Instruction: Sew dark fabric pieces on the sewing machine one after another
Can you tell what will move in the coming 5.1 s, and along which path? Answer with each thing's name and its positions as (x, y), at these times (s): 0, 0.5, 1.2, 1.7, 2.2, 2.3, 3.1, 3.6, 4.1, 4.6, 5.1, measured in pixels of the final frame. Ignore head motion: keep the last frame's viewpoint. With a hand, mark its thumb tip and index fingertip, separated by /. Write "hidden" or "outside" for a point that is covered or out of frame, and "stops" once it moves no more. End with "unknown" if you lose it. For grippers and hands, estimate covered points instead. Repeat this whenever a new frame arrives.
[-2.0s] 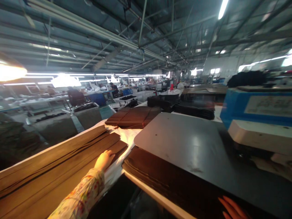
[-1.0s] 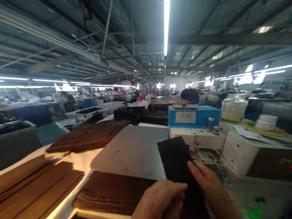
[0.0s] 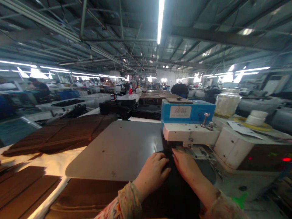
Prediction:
dark fabric strip: (177, 195) (183, 193) (182, 192) (181, 189) (177, 181) (177, 180) (175, 178) (175, 177) (173, 174) (173, 171) (172, 167)
left hand: (171, 170)/(171, 163) (171, 167)/(170, 160) (169, 161)/(170, 157) (170, 162)/(172, 157) stops

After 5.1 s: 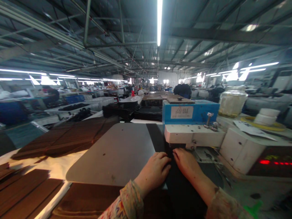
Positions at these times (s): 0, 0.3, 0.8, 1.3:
dark fabric strip: (174, 172) (173, 168) (165, 146) (160, 140)
left hand: (171, 166)/(173, 162) (171, 166)/(173, 162) (172, 168)/(173, 161) (163, 158)/(169, 156)

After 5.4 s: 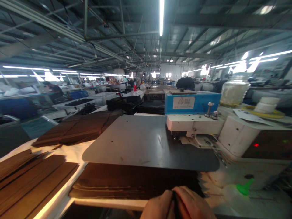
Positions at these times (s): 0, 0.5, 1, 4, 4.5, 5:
dark fabric strip: (175, 206) (166, 210) (155, 215) (110, 170) stops
dark fabric strip: (48, 190) (48, 190) (48, 190) (39, 194) (57, 179) (168, 174)

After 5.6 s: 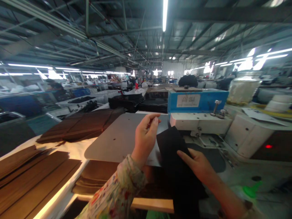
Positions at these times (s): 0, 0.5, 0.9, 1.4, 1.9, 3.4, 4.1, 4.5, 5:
dark fabric strip: (182, 176) (182, 176) (181, 178) (180, 179) (182, 179) (180, 183) (184, 183) (190, 179) (190, 179)
left hand: (157, 119)/(160, 116) (166, 130)/(168, 135) (171, 136)/(171, 137) (172, 137)/(175, 140) (173, 137)/(175, 141) (172, 139)/(175, 142) (173, 144)/(174, 145) (176, 145)/(176, 143) (178, 146)/(176, 142)
right hand: (179, 151)/(178, 157) (177, 154)/(175, 158) (179, 150)/(177, 152) (180, 150)/(175, 145) (179, 149)/(176, 140) (180, 153)/(171, 142) (182, 148)/(175, 145) (182, 141)/(176, 138) (181, 139)/(177, 137)

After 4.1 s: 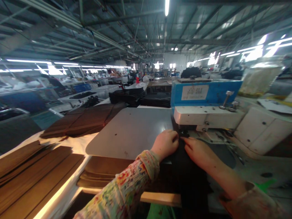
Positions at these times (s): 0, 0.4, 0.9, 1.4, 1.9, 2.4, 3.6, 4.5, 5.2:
dark fabric strip: (189, 179) (196, 176) (195, 176) (193, 174) (192, 173) (192, 170) (188, 163) (186, 158) (183, 151)
right hand: (186, 144)/(179, 140) (186, 136)/(180, 133) (185, 134)/(181, 132) (184, 134)/(181, 133) stops

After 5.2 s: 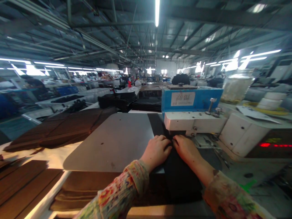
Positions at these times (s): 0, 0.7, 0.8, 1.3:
dark fabric strip: (174, 158) (164, 134) (160, 129) (158, 125)
left hand: (172, 147)/(172, 145) (172, 148)/(172, 145) (173, 148)/(172, 144) (165, 141)/(170, 141)

